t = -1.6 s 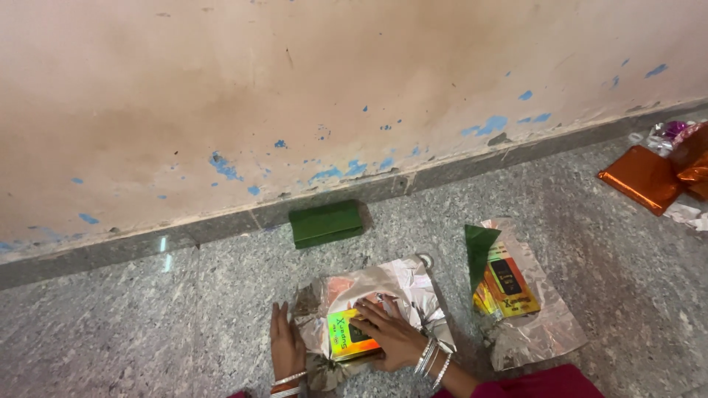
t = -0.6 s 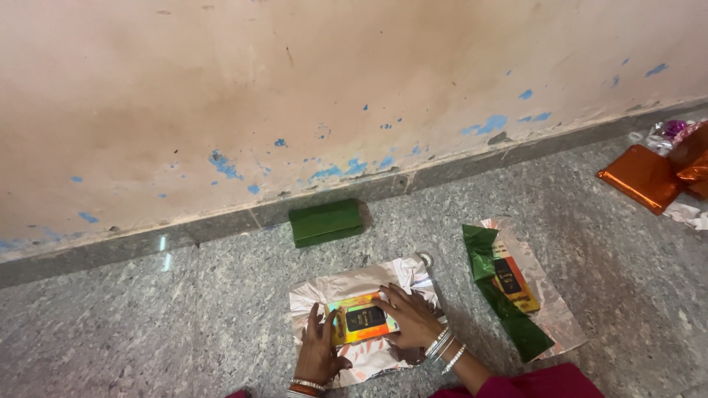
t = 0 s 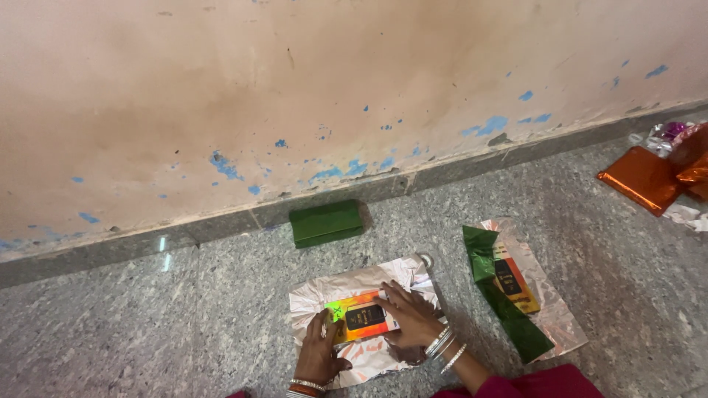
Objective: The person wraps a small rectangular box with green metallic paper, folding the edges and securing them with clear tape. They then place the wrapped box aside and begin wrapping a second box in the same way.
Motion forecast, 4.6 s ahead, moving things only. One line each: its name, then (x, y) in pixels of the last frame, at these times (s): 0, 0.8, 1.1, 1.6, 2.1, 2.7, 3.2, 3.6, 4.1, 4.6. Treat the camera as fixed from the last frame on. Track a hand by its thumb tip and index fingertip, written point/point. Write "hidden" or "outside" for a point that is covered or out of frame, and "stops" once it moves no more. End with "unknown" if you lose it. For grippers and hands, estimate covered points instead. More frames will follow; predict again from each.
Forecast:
left hand: (349, 368)/(343, 318) (348, 369)/(343, 319) (349, 369)/(344, 318) (350, 369)/(345, 319) (355, 356)/(342, 317) (386, 329)/(380, 313) (383, 332)/(378, 323) stops
right hand: (390, 339)/(376, 297) (427, 307)/(435, 288) (417, 307)/(423, 285) (388, 317)/(386, 293) (375, 322)/(383, 300) (381, 307)/(378, 308) (406, 318)/(398, 307) (427, 350)/(417, 338) (415, 344)/(414, 340) (414, 334)/(408, 327)

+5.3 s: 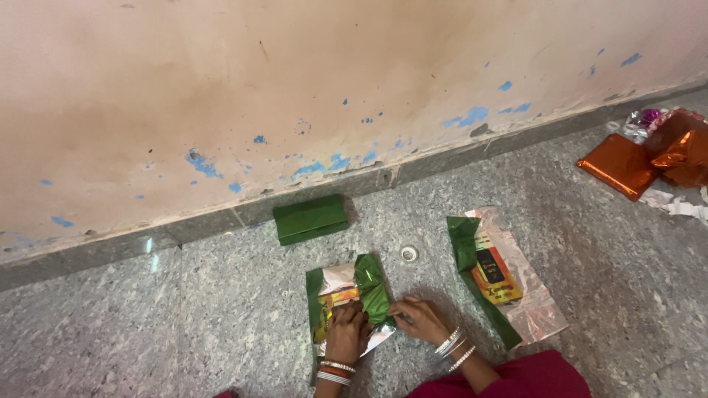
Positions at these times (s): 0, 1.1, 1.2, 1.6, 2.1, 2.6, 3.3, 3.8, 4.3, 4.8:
left hand: (370, 327)/(365, 319) (370, 315)/(362, 315) (369, 315)/(363, 314) (374, 315)/(361, 313) (373, 329)/(368, 307) (372, 317)/(367, 314) (366, 311)/(362, 301) (363, 307)/(360, 296) (367, 311)/(370, 306) (383, 329)/(377, 320)
right hand: (397, 318)/(392, 312) (391, 312)/(390, 303) (391, 312)/(392, 300) (387, 315)/(387, 302) (391, 313)/(386, 302) (390, 309)/(386, 295) (389, 307)/(389, 290) (390, 306)/(385, 301) (388, 305)/(384, 298) (384, 287)/(383, 280)

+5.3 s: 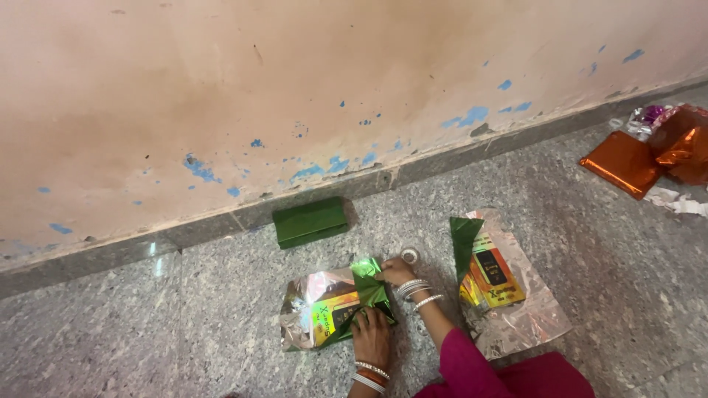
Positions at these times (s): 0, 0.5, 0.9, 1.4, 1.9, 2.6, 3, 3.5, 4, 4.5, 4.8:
left hand: (380, 325)/(372, 311) (379, 325)/(373, 314) (381, 317)/(373, 297) (384, 325)/(366, 298) (383, 324)/(368, 299) (385, 326)/(366, 299) (381, 323)/(368, 301) (386, 325)/(364, 289) (384, 322)/(368, 310) (384, 322)/(368, 307) (386, 321)/(364, 304)
right hand: (375, 276)/(381, 273) (375, 280)/(382, 274) (374, 283)/(384, 277) (372, 285)/(379, 276) (372, 285)/(377, 278) (376, 293)/(376, 283) (383, 299)/(377, 292) (390, 299)/(380, 297) (394, 307)/(380, 292) (386, 303)/(379, 293) (388, 300)/(379, 298)

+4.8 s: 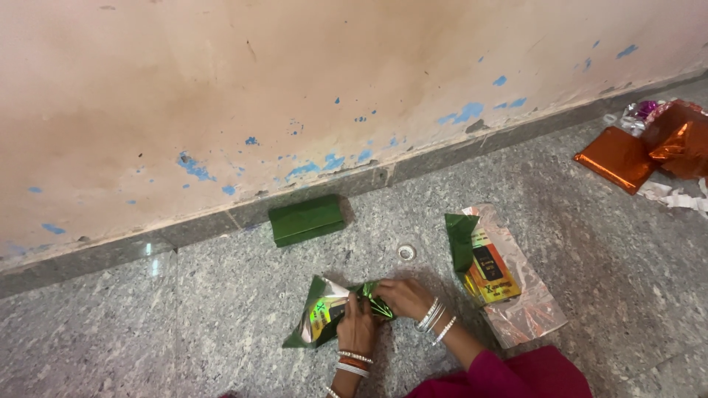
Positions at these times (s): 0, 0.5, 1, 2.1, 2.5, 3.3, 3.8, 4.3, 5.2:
left hand: (384, 317)/(362, 301) (382, 323)/(353, 283) (383, 322)/(336, 294) (380, 326)/(377, 308) (375, 319)/(375, 308) (376, 318)/(376, 305) (373, 309)/(375, 288) (378, 306)/(375, 286) (382, 311)/(365, 286)
right hand: (386, 297)/(377, 294) (392, 305)/(377, 292) (392, 303)/(378, 293) (394, 298)/(378, 293) (389, 299)/(377, 293) (374, 276)/(377, 269) (374, 274)/(377, 270) (375, 275)/(375, 270) (372, 276)/(371, 271)

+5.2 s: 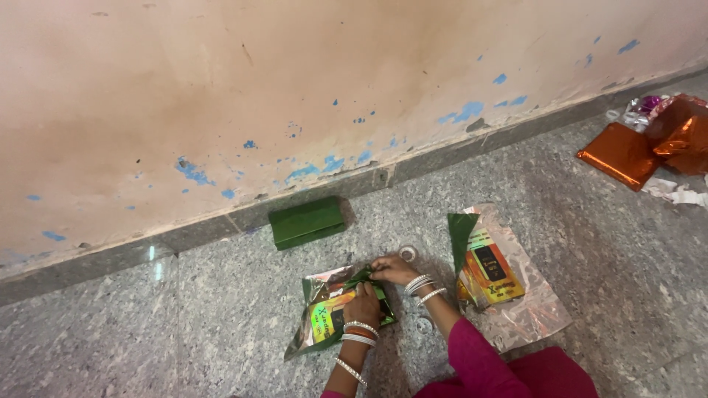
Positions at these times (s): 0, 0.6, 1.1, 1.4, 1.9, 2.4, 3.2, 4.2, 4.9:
left hand: (383, 313)/(365, 287) (380, 311)/(365, 294) (380, 311)/(362, 297) (375, 308)/(359, 303) (368, 310)/(368, 295) (377, 311)/(369, 301) (370, 311)/(372, 302) stops
right hand: (372, 277)/(371, 272) (375, 286)/(372, 279) (379, 290)/(376, 287) (383, 291)/(379, 289) (386, 292)/(379, 291) (384, 300)/(379, 294) (388, 306)/(386, 299) (373, 232)/(375, 215) (358, 224)/(351, 212)

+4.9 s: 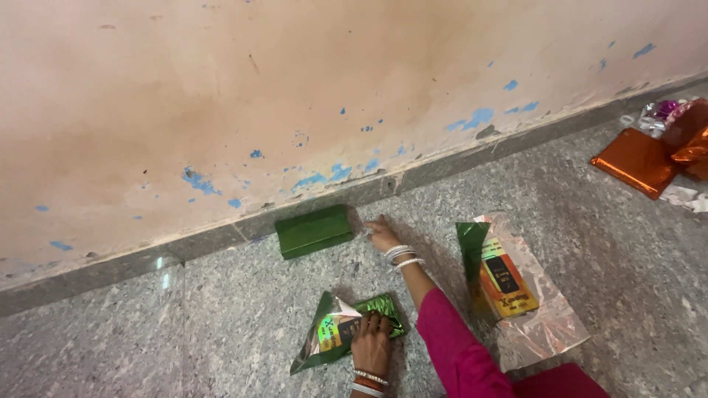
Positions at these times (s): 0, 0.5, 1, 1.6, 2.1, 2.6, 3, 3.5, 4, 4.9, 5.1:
small strip of clear tape: hidden hidden hidden hidden (360, 217) (370, 218) (377, 233) (396, 282) (394, 293) stops
left hand: (382, 329)/(384, 323) (382, 328)/(384, 321) (388, 327)/(385, 321) (386, 326)/(383, 320) (388, 327)/(383, 320) (387, 326)/(382, 320) (381, 328)/(382, 319) (385, 322)/(372, 306) stops
right hand: (369, 236)/(362, 223) (367, 232)/(364, 205) (355, 223)/(362, 201) (352, 219)/(361, 201) (354, 229)/(367, 212) (372, 221)/(371, 223) (376, 231)/(378, 228) (398, 289)/(393, 272) (401, 306)/(387, 286) (393, 309)/(388, 291) (399, 306)/(397, 284)

